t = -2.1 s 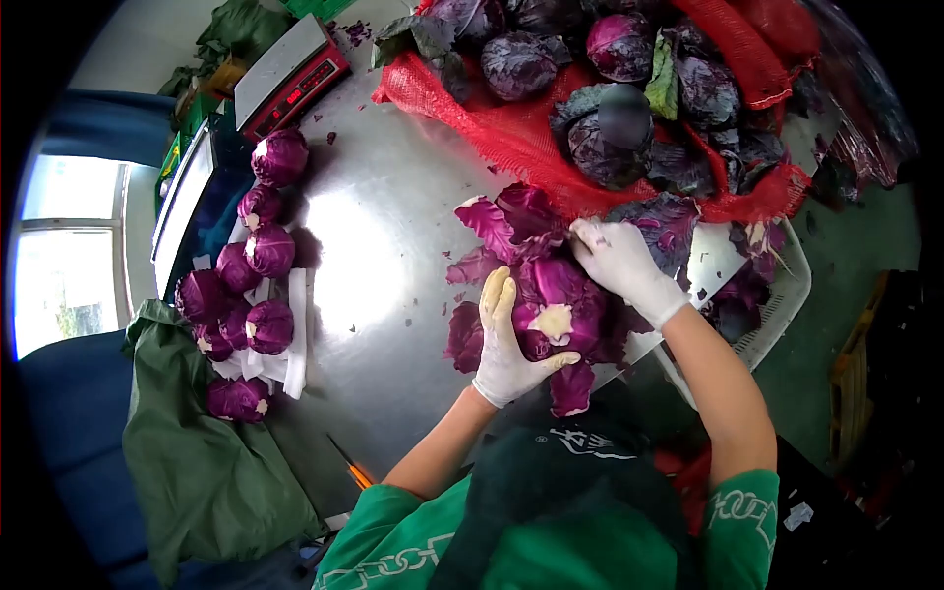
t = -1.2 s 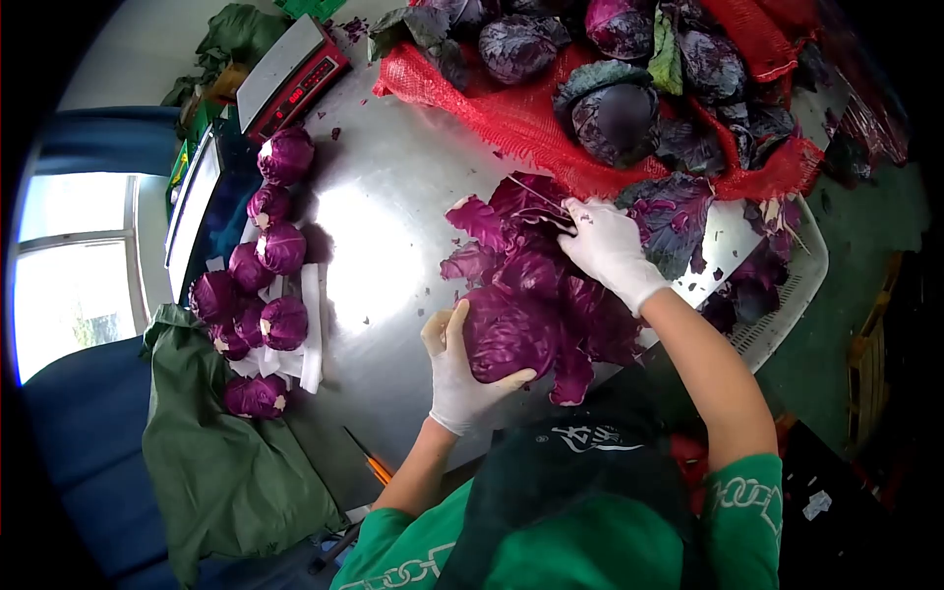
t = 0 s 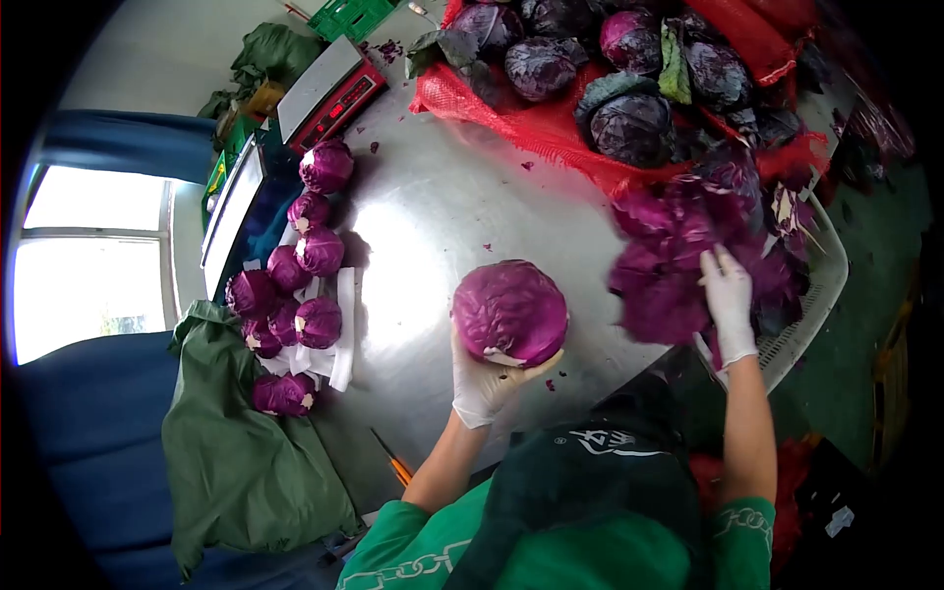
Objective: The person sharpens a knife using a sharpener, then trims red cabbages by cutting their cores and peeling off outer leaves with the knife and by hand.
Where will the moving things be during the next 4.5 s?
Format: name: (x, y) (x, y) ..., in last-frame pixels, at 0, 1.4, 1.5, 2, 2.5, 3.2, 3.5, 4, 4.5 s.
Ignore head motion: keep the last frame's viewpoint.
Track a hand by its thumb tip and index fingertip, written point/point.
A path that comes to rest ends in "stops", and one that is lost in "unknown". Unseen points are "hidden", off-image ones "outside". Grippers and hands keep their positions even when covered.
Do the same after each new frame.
large red cabbage: (509, 313) (668, 275) (670, 274) (666, 280) (651, 279) (670, 273) (677, 272) (680, 275) (650, 287)
curved steel knife: (711, 240) (668, 275) (669, 273) (702, 268) (666, 278) (674, 275) (668, 276) (685, 270) (705, 285)
pile of purple cabbage leaves: (679, 265) (771, 283) stops
cut cabbage core piece: hidden hidden hidden (678, 235) (677, 223) (677, 223) (677, 223) (677, 223) (679, 210)
left hand: (457, 308)/(516, 294) (665, 308)/(655, 225) (667, 307)/(659, 226) (664, 313)/(657, 237) (650, 314)/(636, 236) (665, 316)/(657, 225) (673, 315)/(667, 225) (676, 308)/(666, 226) (647, 323)/(632, 243)
right hand: (703, 251)/(706, 243) (683, 326)/(683, 313) (686, 320)/(684, 310) (713, 288)/(714, 280) (681, 315)/(698, 279) (688, 330)/(697, 302) (686, 329)/(689, 318) (695, 304)/(696, 297) (696, 310)/(700, 293)

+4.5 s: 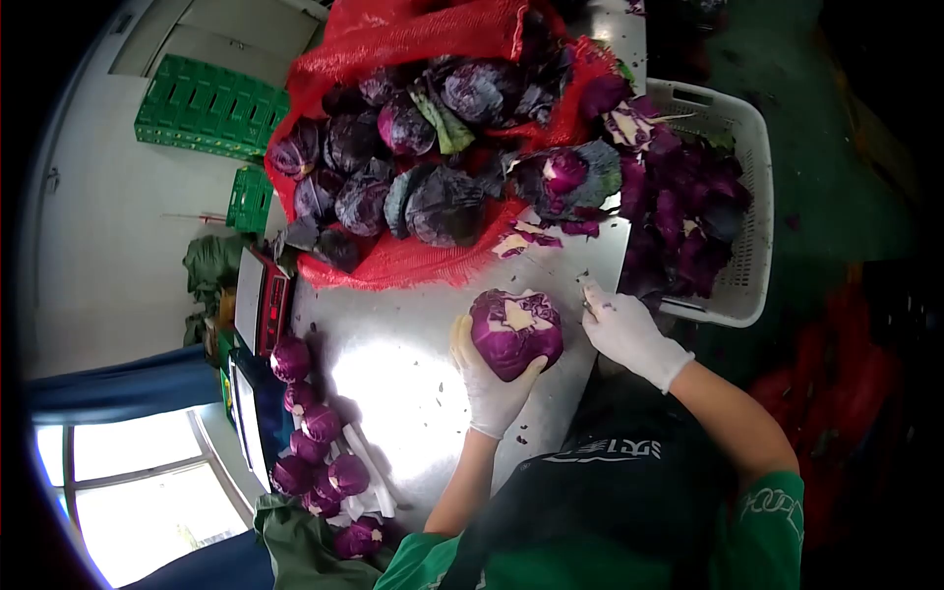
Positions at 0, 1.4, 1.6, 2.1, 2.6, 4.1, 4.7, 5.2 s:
large red cabbage: (515, 332) (509, 365) (498, 368) (489, 379) (484, 369) (468, 428) (489, 437) (472, 369)
curved steel knife: (581, 283) (525, 264) (487, 271) (499, 303) (511, 335) (449, 366) (476, 372) (471, 342)
cut cabbage core piece: (512, 243) (451, 340) stops
left hand: (539, 358)/(469, 314) (533, 388)/(461, 352) (526, 398)/(452, 363) (524, 410)/(450, 380) (519, 397)/(448, 359) (497, 452)/(427, 426) (483, 446)/(473, 430) (512, 395)/(425, 360)
right hand: (585, 312)/(583, 293) (534, 290)/(536, 274) (509, 320)/(507, 272) (472, 303)/(477, 267) (506, 373)/(509, 319) (452, 417)/(471, 356) (473, 402)/(496, 371) (489, 366)/(482, 337)

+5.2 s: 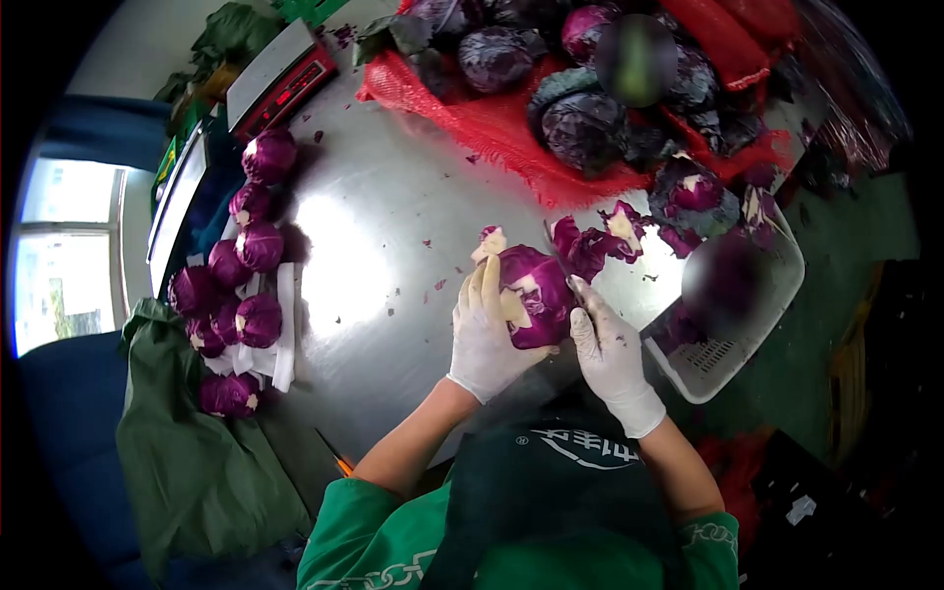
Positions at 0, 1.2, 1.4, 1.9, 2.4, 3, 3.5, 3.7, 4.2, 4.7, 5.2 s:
large red cabbage: (531, 296) (582, 300) (588, 321) (570, 307) (570, 302) (575, 319) (556, 309) (557, 311) (562, 307) stops
curved steel knife: (566, 273) (592, 258) (646, 239) (589, 265) (565, 314) (545, 249) (591, 295) (575, 276) (583, 264) (596, 337) (602, 354)
left hand: (550, 346)/(487, 256) (593, 341)/(555, 254) (586, 369)/(551, 277) (580, 354)/(527, 274) (583, 346)/(531, 263) (575, 363)/(535, 271) (576, 348)/(535, 263) (575, 344)/(547, 262) (576, 347)/(555, 270) (582, 344)/(543, 265) (586, 346)/(546, 269)
right hand: (573, 310)/(580, 276) (621, 284)/(620, 254) (660, 265)/(657, 250) (579, 322)/(609, 269) (592, 331)/(604, 282) (579, 273)/(567, 243) (592, 305)/(601, 264) (580, 325)/(588, 277) (590, 323)/(605, 279) (603, 377)/(604, 370) (605, 386)/(605, 380)

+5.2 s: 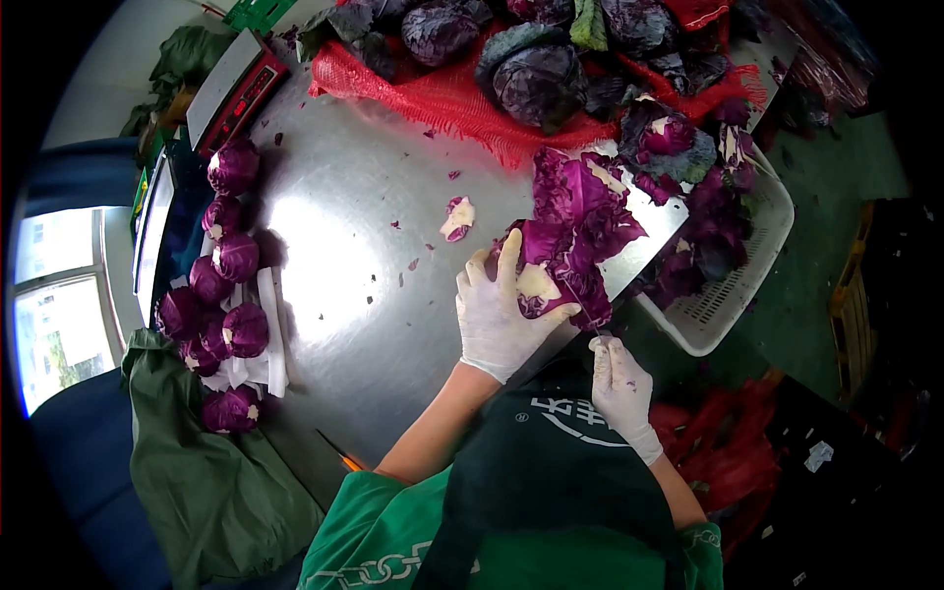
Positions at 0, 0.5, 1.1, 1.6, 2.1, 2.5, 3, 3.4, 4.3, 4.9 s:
large red cabbage: (540, 270) (537, 270) (539, 271) (515, 288) (456, 336) (426, 355) (235, 379) (193, 384) (207, 378) (207, 378)
curved steel knife: (587, 314) (723, 282) (538, 215) (692, 144) (497, 236) (579, 176) (420, 318) (420, 316) (678, 177) (653, 176)
left hand: (568, 307)/(513, 232) (565, 306)/(505, 234) (559, 306)/(515, 233) (525, 345)/(465, 263) (436, 357)/(406, 306) (349, 367)/(391, 318) (214, 385)/(212, 384) (188, 368)/(173, 399) (392, 297)/(348, 241) (665, 73)/(668, 58)
right hand: (594, 347)/(594, 341) (685, 319)/(676, 314) (566, 277)/(572, 236) (682, 199)/(690, 177) (496, 295)/(487, 266) (581, 209)/(579, 190) (453, 347)/(428, 305) (451, 346)/(429, 305) (658, 182)/(690, 155) (741, 250)/(744, 240)

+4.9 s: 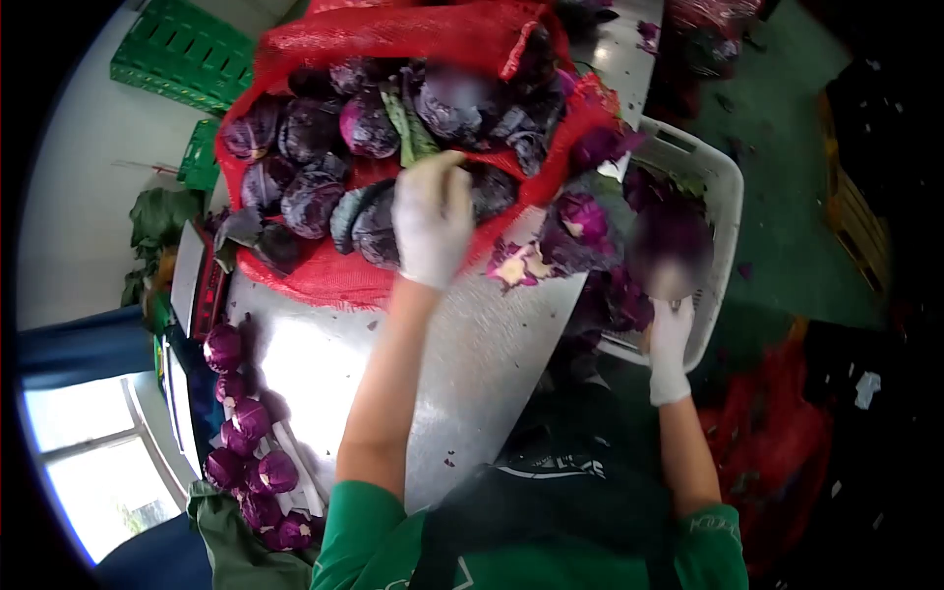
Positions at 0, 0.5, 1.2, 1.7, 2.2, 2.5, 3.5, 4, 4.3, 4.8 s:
small red cabbage: (386, 227) (401, 310) (407, 417) (432, 394) (435, 400) (431, 397) (417, 421) (409, 396) stops
curved steel knife: (521, 265) (490, 283) (447, 374) (414, 350) (467, 271) (460, 298) (440, 375) (434, 369) (430, 365) (395, 371)
dark cabbage leaf with stem: hidden hidden hidden hidden hidden hidden (410, 393) (501, 227) (364, 358) (391, 292)
left hand: (460, 181)/(455, 164) (414, 334)/(360, 302) (413, 442)/(360, 405) (454, 416)/(407, 367) (451, 416)/(399, 381) (450, 417)/(390, 375) (434, 454)/(379, 409) (404, 403)/(365, 372) (406, 400)/(379, 361) (405, 396)/(380, 356)
right hand: (657, 281)/(662, 265) (491, 302)/(486, 275) (425, 402)/(429, 365) (442, 367)/(440, 346) (494, 303)/(494, 283) (472, 364)/(469, 333) (460, 397)/(436, 360) (527, 283)/(540, 283) (442, 371)/(444, 353) (422, 381)/(410, 342)

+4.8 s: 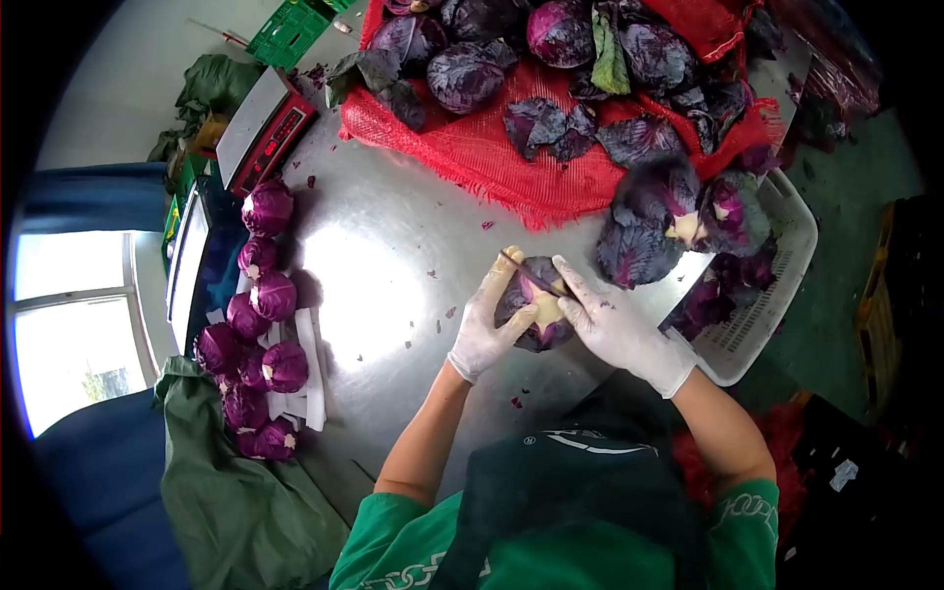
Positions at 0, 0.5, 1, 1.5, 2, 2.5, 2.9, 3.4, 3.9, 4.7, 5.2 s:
small red cabbage: (535, 304) (522, 315) (531, 312) (512, 330) (506, 330) (520, 338) (510, 342) (508, 346) (506, 354) (495, 338) (490, 350)
curved steel knife: (534, 277) (537, 298) (533, 299) (530, 301) (525, 319) (519, 338) (599, 270) (603, 281) (561, 301) (486, 334) (576, 201)
left hand: (530, 310)/(513, 257) (522, 327)/(487, 281) (546, 333)/(506, 282) (532, 360)/(490, 302) (538, 363)/(474, 312) (544, 372)/(487, 310) (536, 371)/(467, 326) (529, 384)/(483, 320) (527, 390)/(484, 332) (525, 370)/(462, 309) (525, 383)/(467, 346)
right hand: (566, 297)/(563, 250) (564, 327)/(561, 285) (576, 296)/(574, 261) (543, 344)/(558, 291) (563, 321)/(572, 285) (545, 362)/(545, 316) (585, 299)/(603, 259) (588, 304)/(597, 267) (601, 275)/(607, 262) (525, 351)/(511, 302) (573, 241)/(581, 212)

